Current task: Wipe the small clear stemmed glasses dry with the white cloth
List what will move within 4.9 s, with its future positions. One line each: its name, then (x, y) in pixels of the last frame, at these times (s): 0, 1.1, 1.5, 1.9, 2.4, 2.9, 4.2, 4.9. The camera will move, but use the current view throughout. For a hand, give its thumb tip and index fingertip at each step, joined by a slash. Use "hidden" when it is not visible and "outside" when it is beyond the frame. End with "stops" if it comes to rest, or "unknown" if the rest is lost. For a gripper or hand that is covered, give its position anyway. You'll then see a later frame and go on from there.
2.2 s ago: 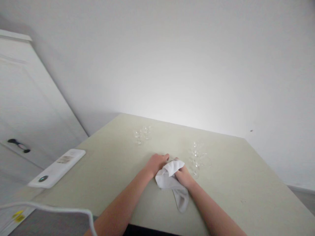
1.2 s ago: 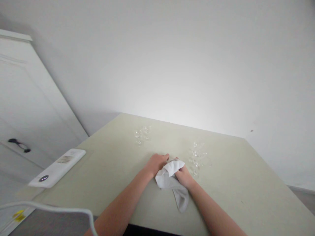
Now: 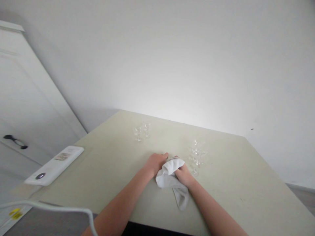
white cloth: (172, 178) (172, 178) (169, 177) (172, 177) (172, 174) (169, 180) (176, 186) (178, 186)
left hand: (167, 164)/(166, 161) (169, 164)/(169, 161) (167, 159)/(166, 157) (170, 158)/(170, 156) (171, 156)/(171, 155) (170, 157)/(171, 154) (168, 165)/(172, 160) (171, 166)/(174, 159)
right hand: (170, 167)/(172, 166) (172, 164)/(171, 164) (169, 172)/(170, 159) (175, 163)/(173, 161) (175, 161)/(173, 158) (175, 160)/(172, 158) (172, 167)/(172, 165) (173, 166)/(174, 167)

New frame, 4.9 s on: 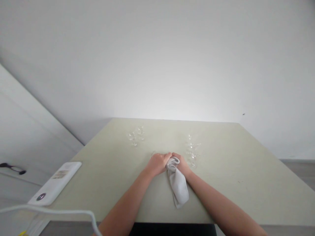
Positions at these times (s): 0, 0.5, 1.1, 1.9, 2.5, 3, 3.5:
white cloth: (177, 181) (178, 181) (177, 176) (177, 191) (179, 190) (179, 190) (171, 176)
small clear stemmed glass: (163, 161) (162, 160) (165, 158) (176, 139) (180, 137) stops
left hand: (168, 164)/(171, 156) (168, 164)/(169, 158) (168, 161)/(168, 155) (180, 144)/(175, 137) (182, 142)/(178, 136) (183, 141)/(179, 135) (139, 138)/(122, 134)
right hand: (170, 163)/(171, 164) (169, 162)/(170, 162) (171, 159)/(172, 159) (165, 174)/(168, 175) (166, 173)/(166, 175) (166, 173)/(166, 175) (175, 154)/(167, 163)

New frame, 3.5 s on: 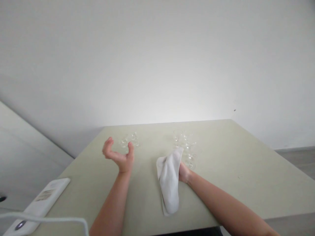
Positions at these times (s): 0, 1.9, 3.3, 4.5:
small clear stemmed glass: (124, 143) (164, 163) (161, 155) (166, 155)
left hand: (132, 143)/(114, 141) (170, 172)/(171, 163) (163, 157)/(166, 154) (163, 160)/(164, 156)
right hand: (171, 155)/(165, 166) (169, 153)/(164, 160) (167, 156)/(167, 153) (164, 161)/(166, 156)

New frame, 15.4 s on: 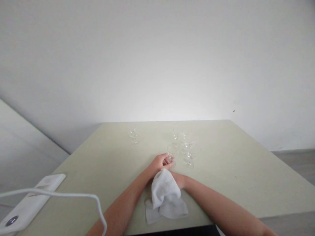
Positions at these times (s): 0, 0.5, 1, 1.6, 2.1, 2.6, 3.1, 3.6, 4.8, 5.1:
right hand: (159, 196)/(158, 189) (159, 199)/(158, 188) (159, 199)/(153, 186) (160, 198)/(155, 191) (157, 201)/(161, 197) (158, 200)/(161, 197) (159, 199)/(159, 199) (158, 201)/(159, 198) (158, 203)/(159, 200) (157, 202)/(157, 201)

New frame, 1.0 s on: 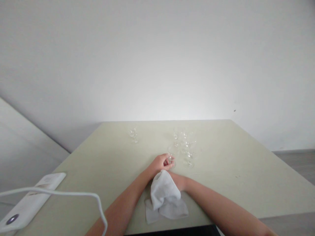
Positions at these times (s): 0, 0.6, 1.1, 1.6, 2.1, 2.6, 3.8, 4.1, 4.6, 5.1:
right hand: (159, 198)/(154, 186) (160, 197)/(155, 190) (158, 200)/(161, 196) (159, 199)/(162, 197) (159, 199)/(160, 198) stops

